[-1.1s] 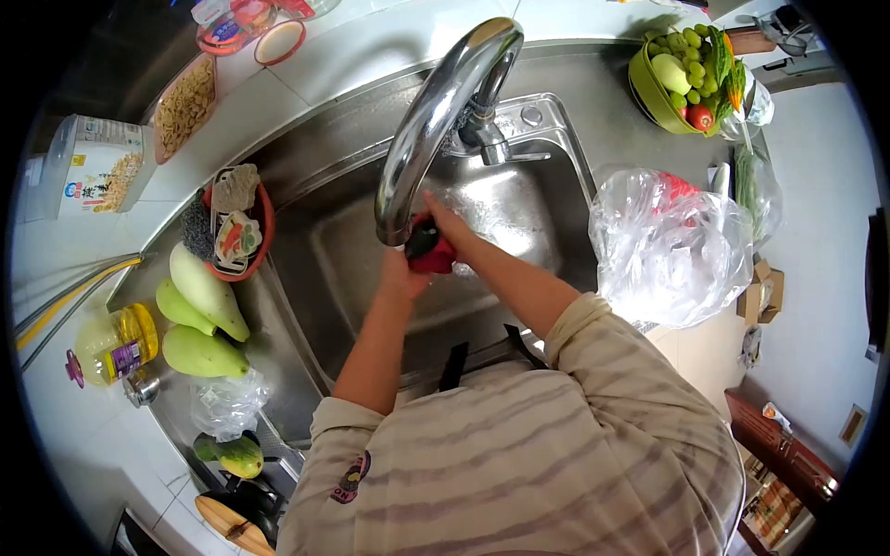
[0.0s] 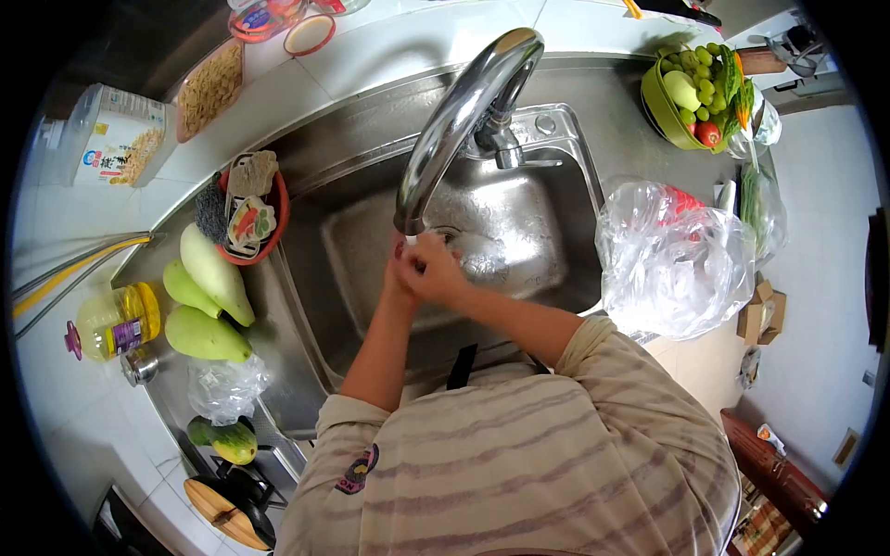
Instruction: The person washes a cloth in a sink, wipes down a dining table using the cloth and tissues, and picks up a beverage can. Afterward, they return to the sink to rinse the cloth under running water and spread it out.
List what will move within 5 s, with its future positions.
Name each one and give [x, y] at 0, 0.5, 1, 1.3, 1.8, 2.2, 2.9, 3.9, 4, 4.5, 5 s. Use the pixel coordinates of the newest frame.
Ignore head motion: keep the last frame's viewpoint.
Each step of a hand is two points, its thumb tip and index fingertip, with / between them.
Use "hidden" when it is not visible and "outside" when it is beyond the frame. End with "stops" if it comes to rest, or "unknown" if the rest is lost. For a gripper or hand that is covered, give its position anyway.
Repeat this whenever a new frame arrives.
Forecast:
pink cloth with black trim: [403, 250] [438, 248] [429, 272] [432, 255] [432, 250] [458, 245] [432, 254] [412, 304] [412, 320] [421, 306] [443, 314]
chrome faucet lever: [540, 164] [540, 164] [519, 181] [507, 190] [532, 134] stops
left hand: [401, 233]/[432, 227] [418, 225]/[434, 222] [413, 229]/[439, 227] [418, 232]/[424, 232] [412, 232]/[424, 224] [455, 242]/[463, 223] [419, 245]/[434, 237] [380, 274]/[409, 268] [375, 279]/[405, 273] [373, 292]/[400, 278] [399, 318]/[415, 320]
right hand: [406, 252]/[411, 248] [431, 212]/[424, 208] [426, 248]/[423, 233] [501, 177]/[504, 187] [503, 175]/[498, 183] [470, 225]/[451, 233] [430, 278]/[432, 267] [398, 308]/[387, 306] [401, 329]/[383, 320] [432, 297]/[432, 283] [467, 289]/[469, 268]

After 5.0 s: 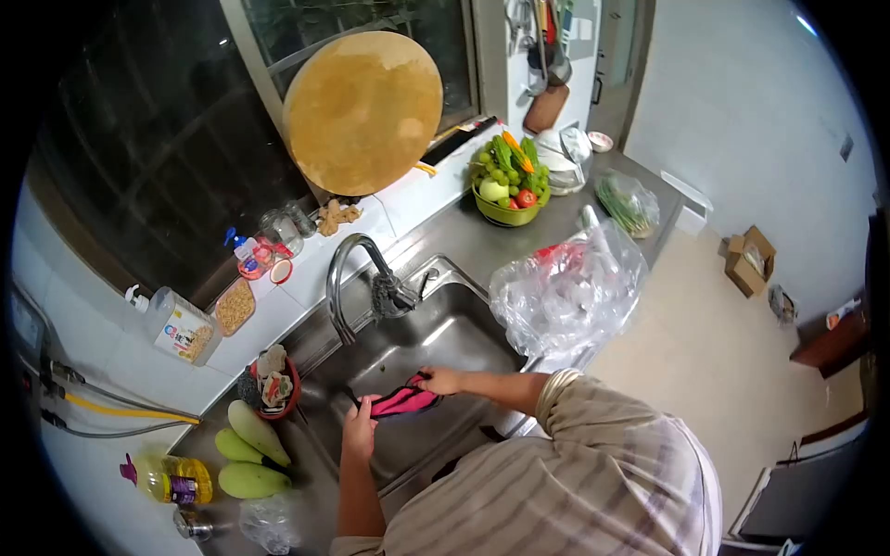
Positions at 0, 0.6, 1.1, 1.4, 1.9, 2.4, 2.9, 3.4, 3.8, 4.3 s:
pink cloth with black trim: [400, 400] [534, 426] [766, 334] [774, 282] [755, 207] [745, 176] [716, 171] [692, 162] [674, 182] [665, 194]
left hand: [364, 396]/[377, 400] [561, 378]/[562, 386] [752, 293]/[752, 285] [775, 255]/[775, 251] [764, 193]/[764, 191] [759, 131]/[757, 130] [690, 128]/[689, 128] [672, 159]/[667, 153] [653, 181]/[651, 173] [648, 186]/[644, 172]
right hand: [414, 384]/[417, 376] [570, 353]/[553, 346] [768, 290]/[765, 285] [779, 254]/[780, 252] [766, 191]/[766, 189] [728, 201]/[723, 197] [726, 181]/[720, 173] [705, 154]/[703, 149] [695, 181]/[687, 172] [683, 198]/[685, 194]

